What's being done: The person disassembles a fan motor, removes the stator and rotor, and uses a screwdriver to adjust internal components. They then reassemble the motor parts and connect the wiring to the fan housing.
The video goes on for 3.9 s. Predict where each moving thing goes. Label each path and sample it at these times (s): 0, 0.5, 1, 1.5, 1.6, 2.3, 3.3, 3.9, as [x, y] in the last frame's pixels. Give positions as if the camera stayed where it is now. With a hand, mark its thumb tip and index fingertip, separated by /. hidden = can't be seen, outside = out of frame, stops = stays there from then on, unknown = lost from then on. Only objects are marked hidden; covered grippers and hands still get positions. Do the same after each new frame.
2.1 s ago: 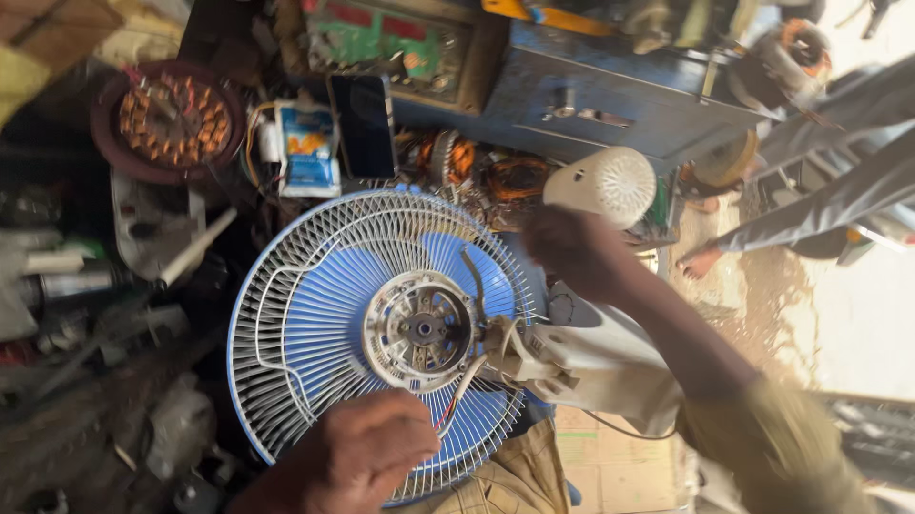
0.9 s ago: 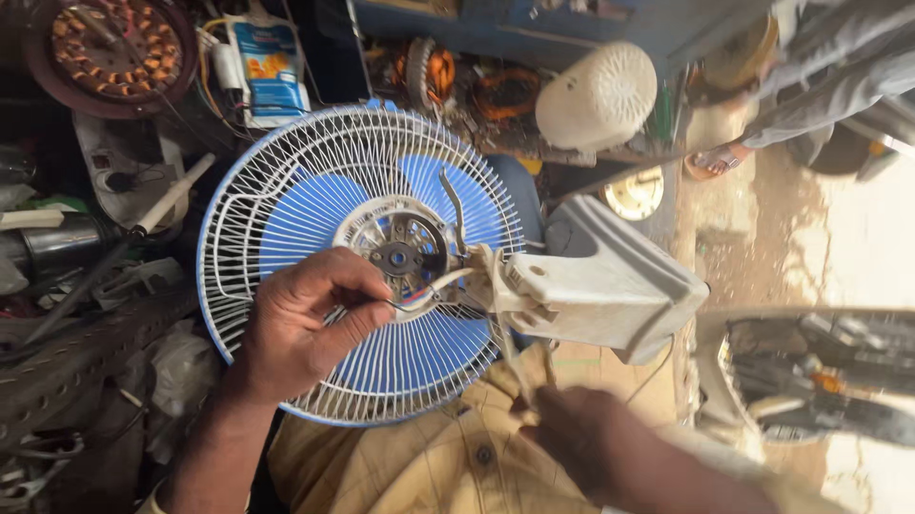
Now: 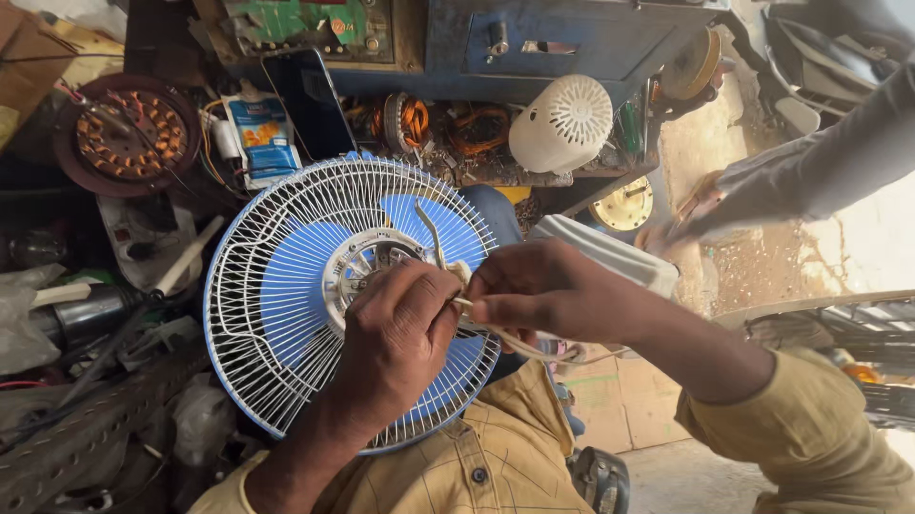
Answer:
white power cord: [536, 351] [514, 316] [535, 324] [525, 319] [522, 321] [528, 372] [522, 245] [518, 244]
left hand: [454, 304]/[456, 286] [465, 296]/[464, 274] [490, 304]/[482, 295] [496, 334]/[494, 325] [493, 322]/[492, 313] [490, 327]/[480, 331] [491, 352]/[476, 345] [489, 350]/[471, 347]
right hand: [485, 312]/[477, 312] [551, 360]/[537, 331] [563, 367]/[570, 355] [551, 310]/[553, 273] [549, 323]/[549, 289] [537, 317]/[516, 316] [572, 265]/[554, 262] [573, 271]/[553, 264]

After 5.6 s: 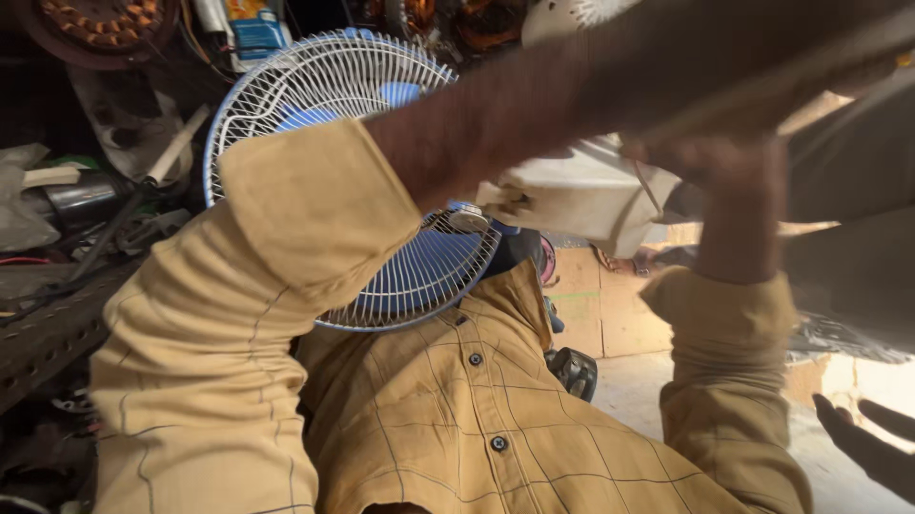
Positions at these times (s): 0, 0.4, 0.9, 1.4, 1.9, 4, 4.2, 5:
blue and white fan: [393, 214] [393, 214] [393, 214] [388, 163] [409, 163] [439, 164] [421, 157] [408, 161]
white power cord: [646, 188] [679, 314] [675, 256] stops
small oil bottle: hidden hidden hidden hidden hidden outside outside [244, 91]
left hand: [829, 62]/[872, 7] [445, 271]/[419, 207] [494, 290]/[497, 264] [418, 226]/[381, 85] [420, 216]/[404, 109] outside outside [304, 115]/[328, 92]
right hand: [639, 83]/[703, 0] [722, 249]/[730, 230] [645, 244]/[665, 217] [469, 214]/[455, 174] [499, 164]/[483, 128] [430, 201]/[440, 133] stops

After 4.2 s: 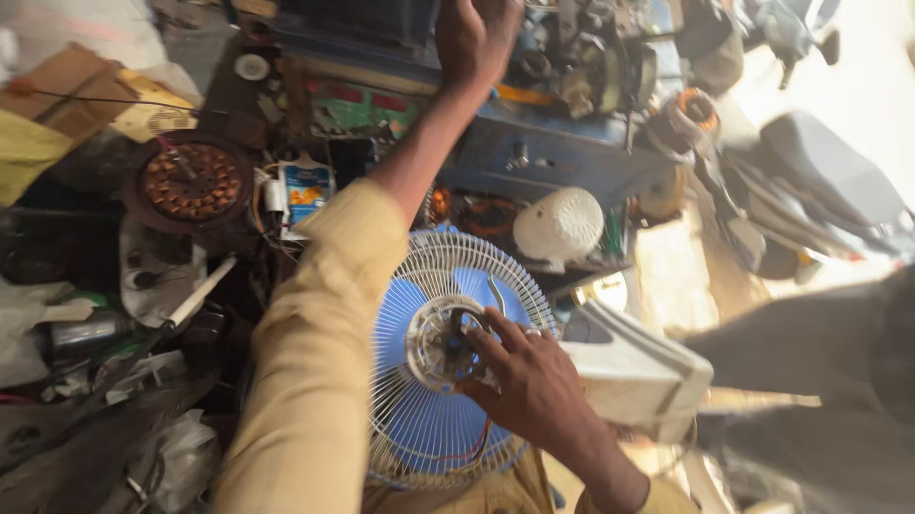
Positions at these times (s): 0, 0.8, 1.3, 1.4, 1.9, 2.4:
small oil bottle: [484, 43] [394, 335] hidden hidden hidden hidden
left hand: outside [373, 326]/[397, 310] [409, 323]/[401, 329] [411, 323]/[405, 327] [431, 331]/[414, 339] [418, 318]/[400, 336]
right hand: [462, 391]/[470, 330] [475, 397]/[481, 339] [468, 390]/[483, 360] stops

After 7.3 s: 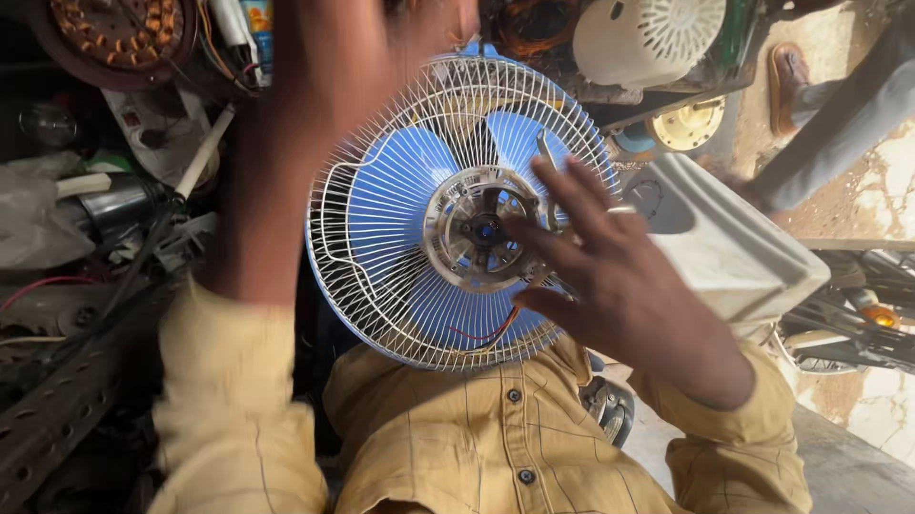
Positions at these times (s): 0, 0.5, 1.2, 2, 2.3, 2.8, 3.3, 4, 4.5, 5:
blue and white fan: [485, 230] [475, 240] [470, 229] [466, 223] [480, 235] [468, 239] stops
square stator with copper coils and white binding: hidden hidden hidden outside [730, 262] [507, 253] [482, 259] [525, 278] [502, 273] [533, 307]
right hand: [512, 303]/[508, 224] [527, 304]/[518, 243] [869, 66]/outside outside [653, 296]/[756, 187] [500, 309]/[539, 178] [584, 274]/[612, 167] [584, 297]/[573, 236] [604, 233]/[597, 207] [475, 446]/[527, 322]

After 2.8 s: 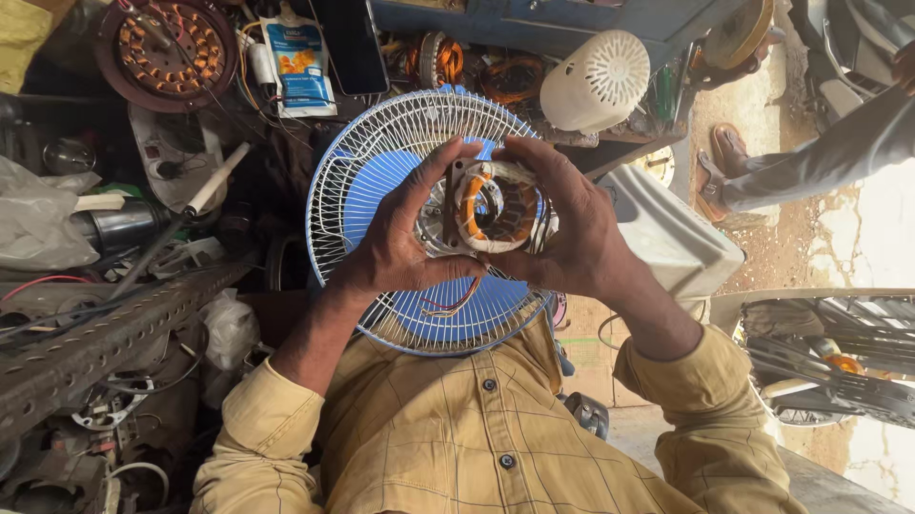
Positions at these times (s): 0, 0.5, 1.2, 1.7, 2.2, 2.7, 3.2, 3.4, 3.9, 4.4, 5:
square stator with copper coils and white binding: [493, 206] [473, 201] [506, 205] [489, 209] [512, 214] [496, 212] [513, 204] [524, 201] [490, 207] [430, 184] [474, 222]
left hand: [482, 281]/[458, 144] [470, 269]/[445, 144] [510, 262]/[474, 169] [497, 260]/[476, 190] [492, 250]/[491, 214] [495, 292]/[450, 141] [499, 297]/[471, 135] [500, 283]/[481, 132] [469, 261]/[471, 156] [449, 245]/[433, 160] [474, 275]/[456, 171]
right hand: [489, 262]/[515, 139] [555, 217]/[571, 136] [555, 235]/[544, 187] [570, 193]/[564, 176] [469, 345]/[508, 229] [561, 302]/[601, 156] [526, 287]/[572, 140] [532, 277]/[598, 144] [573, 250]/[578, 217] [646, 214]/[656, 183] [497, 278]/[499, 170]

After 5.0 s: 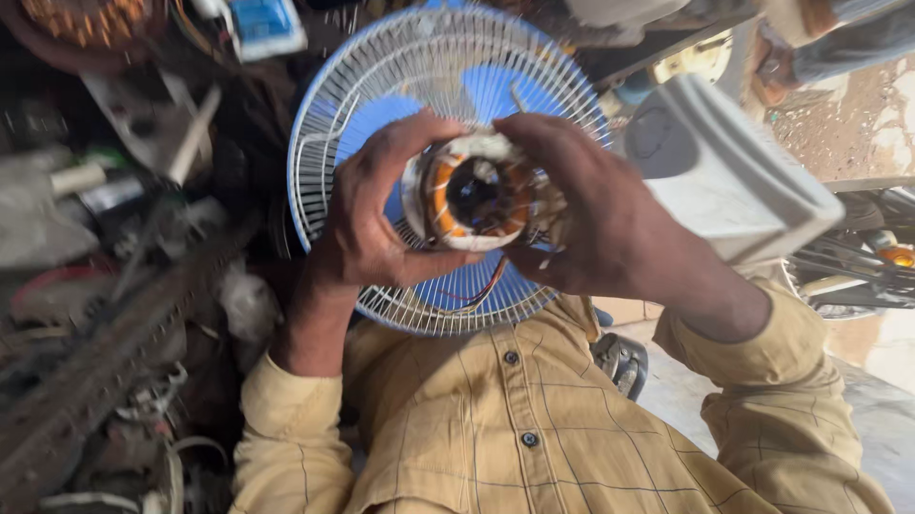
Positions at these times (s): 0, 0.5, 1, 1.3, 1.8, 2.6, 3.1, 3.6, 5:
square stator with copper coils and white binding: [478, 193] [479, 192] [499, 195] [497, 192] [489, 190] [500, 187] [504, 182] [507, 178] [504, 185]
left hand: [481, 256]/[448, 128] [483, 248]/[453, 136] [427, 261]/[383, 114] [355, 173]/[350, 87] [393, 171]/[375, 76] [403, 175]/[383, 100] [492, 258]/[464, 97] [483, 257]/[478, 107] [505, 279]/[476, 110]
right hand: [510, 256]/[506, 123] [508, 239]/[505, 119] [512, 257]/[504, 125] [504, 247]/[474, 132] [495, 233]/[463, 137] [502, 231]/[474, 131] [532, 233]/[551, 120] [532, 238]/[557, 107] [609, 227]/[601, 137]

